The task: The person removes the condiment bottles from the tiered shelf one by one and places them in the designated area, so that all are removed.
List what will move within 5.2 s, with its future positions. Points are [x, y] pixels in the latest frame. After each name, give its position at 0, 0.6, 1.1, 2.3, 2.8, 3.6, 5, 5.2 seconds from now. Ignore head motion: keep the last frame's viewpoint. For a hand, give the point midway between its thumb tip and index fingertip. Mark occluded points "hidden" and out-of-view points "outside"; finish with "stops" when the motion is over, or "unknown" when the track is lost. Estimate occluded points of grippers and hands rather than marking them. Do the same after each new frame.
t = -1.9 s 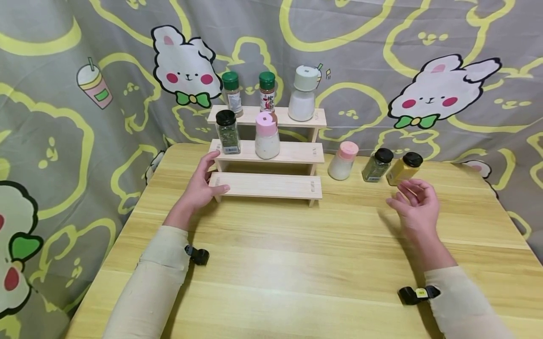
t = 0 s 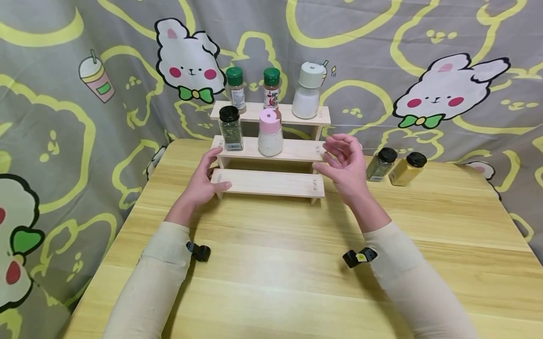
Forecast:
white seasoning shaker with lilac-pink cap: [271, 133] [271, 133] [271, 133] [269, 133] [268, 139] [270, 151] [321, 160] [328, 163]
right hand: [325, 152] [297, 139] [278, 132] [270, 130] [269, 134] [272, 148] [324, 158] [331, 159]

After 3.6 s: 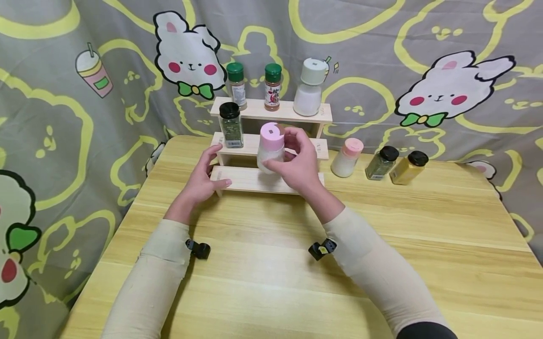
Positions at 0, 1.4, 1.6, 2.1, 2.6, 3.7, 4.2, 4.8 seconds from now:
white seasoning shaker with lilac-pink cap: [271, 149] [322, 159] [329, 161] [346, 166] [353, 171] [350, 181] stops
right hand: [273, 146] [326, 156] [333, 157] [351, 165] [358, 169] [354, 181] stops

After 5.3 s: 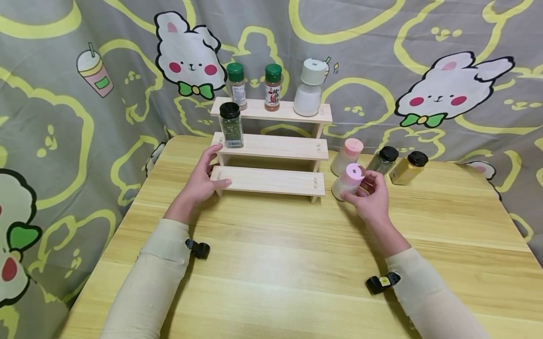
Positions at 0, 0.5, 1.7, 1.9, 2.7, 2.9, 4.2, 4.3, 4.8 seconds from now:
right hand: [353, 185] [356, 195] [322, 201] [320, 198] [309, 188] [301, 179] [256, 142] [252, 139] [237, 127]

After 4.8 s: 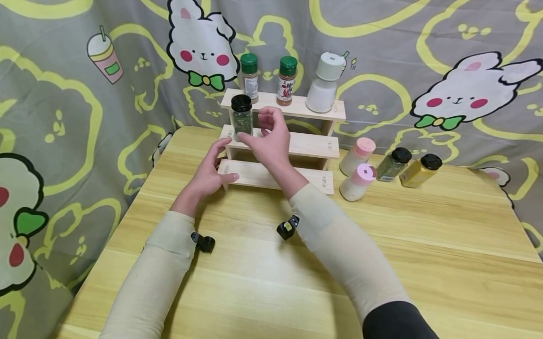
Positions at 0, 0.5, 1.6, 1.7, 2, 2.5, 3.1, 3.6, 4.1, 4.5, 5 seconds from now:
green herb jar with black cap: [243, 119] [243, 117] [242, 117] [242, 119] [241, 122] [241, 130] [251, 140] [259, 145] [271, 153] [281, 160] [293, 167]
right hand: [248, 121] [242, 116] [242, 118] [241, 119] [240, 123] [241, 131] [250, 140] [258, 146] [269, 155] [281, 160] [293, 168]

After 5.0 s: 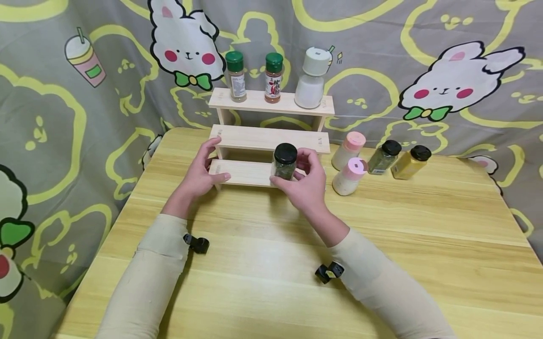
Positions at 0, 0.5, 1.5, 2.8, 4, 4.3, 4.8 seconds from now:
green herb jar with black cap: [283, 165] [294, 172] [320, 184] [367, 200] [390, 186] stops
right hand: [283, 165] [294, 174] [320, 186] [367, 200] [390, 185] stops

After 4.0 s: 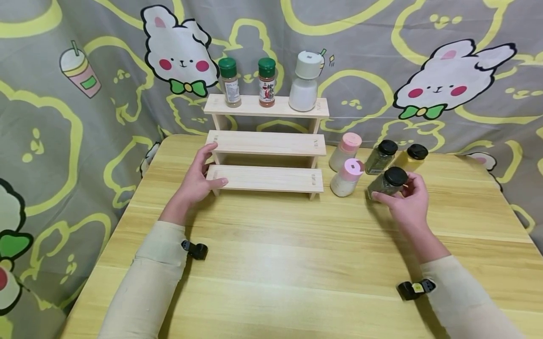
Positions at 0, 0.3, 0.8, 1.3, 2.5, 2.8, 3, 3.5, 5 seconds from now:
right hand: [387, 185] [387, 183] [385, 183] [385, 183] [404, 190] [406, 187] [407, 182] [401, 165] [347, 103]

